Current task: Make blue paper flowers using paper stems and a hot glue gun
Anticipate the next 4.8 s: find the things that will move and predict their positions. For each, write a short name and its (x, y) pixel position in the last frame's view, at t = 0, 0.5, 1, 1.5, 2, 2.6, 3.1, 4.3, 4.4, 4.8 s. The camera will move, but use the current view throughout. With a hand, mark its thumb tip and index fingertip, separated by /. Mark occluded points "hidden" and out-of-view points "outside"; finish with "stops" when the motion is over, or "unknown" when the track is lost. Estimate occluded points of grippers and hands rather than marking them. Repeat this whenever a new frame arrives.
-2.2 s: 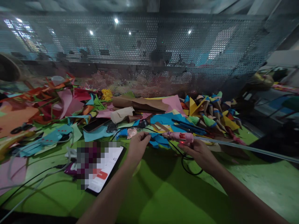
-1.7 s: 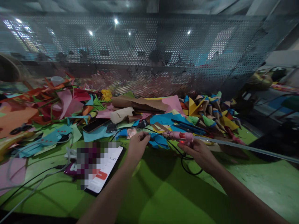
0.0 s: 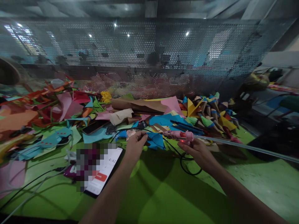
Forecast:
pink hot glue gun: (184, 136) (185, 135) (184, 136) (184, 136) (187, 134) (239, 154) (236, 176) (235, 170) stops
right hand: (178, 143)/(176, 143) (179, 142)/(180, 145) (178, 143)/(181, 147) (178, 143)/(177, 144) (180, 141)/(181, 144) (236, 158)/(239, 168) (228, 160)/(238, 169) (160, 134)/(161, 133) (157, 136)/(158, 134) (161, 135)/(163, 134)

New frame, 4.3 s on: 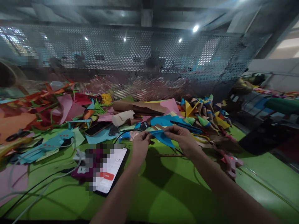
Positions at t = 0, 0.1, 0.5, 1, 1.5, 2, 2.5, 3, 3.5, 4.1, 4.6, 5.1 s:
blue paper flower: (161, 137) (161, 137) (162, 136) (163, 136) (164, 137) (163, 137) (164, 138) (165, 140) (165, 139) (164, 141) stops
left hand: (153, 134)/(153, 135) (154, 134)/(154, 135) (157, 134)/(155, 135) (157, 135)/(155, 134) (158, 134)/(156, 134) (157, 134)/(155, 133) (158, 135)/(156, 133) stops

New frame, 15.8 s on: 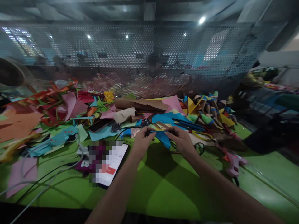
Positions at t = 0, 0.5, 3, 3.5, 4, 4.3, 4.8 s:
blue paper flower: (162, 137) (163, 137) (163, 133) (164, 133) (163, 133) (165, 132) (162, 130)
left hand: (157, 133)/(155, 131) (156, 132)/(154, 132) (156, 132)/(159, 128) (159, 139)/(163, 133) (162, 137)/(162, 132) (162, 136)/(162, 133) (159, 133)/(158, 132)
right hand: (165, 133)/(165, 132) (165, 133)/(166, 132) (164, 133)/(164, 129) (169, 128)/(167, 126) (167, 130)/(171, 130) (168, 129)/(170, 130) (168, 131)/(171, 132)

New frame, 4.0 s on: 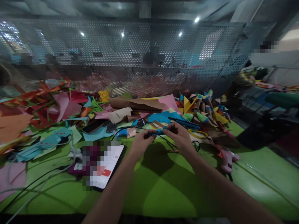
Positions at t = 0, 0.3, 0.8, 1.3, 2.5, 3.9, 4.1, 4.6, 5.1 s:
left hand: (158, 137)/(158, 132) (158, 135)/(158, 132) (155, 132)/(154, 131) (158, 135)/(158, 133) (156, 135)/(156, 133) (156, 132)/(154, 132) (154, 132)/(153, 131) (155, 132)/(154, 132) (156, 134)/(156, 132)

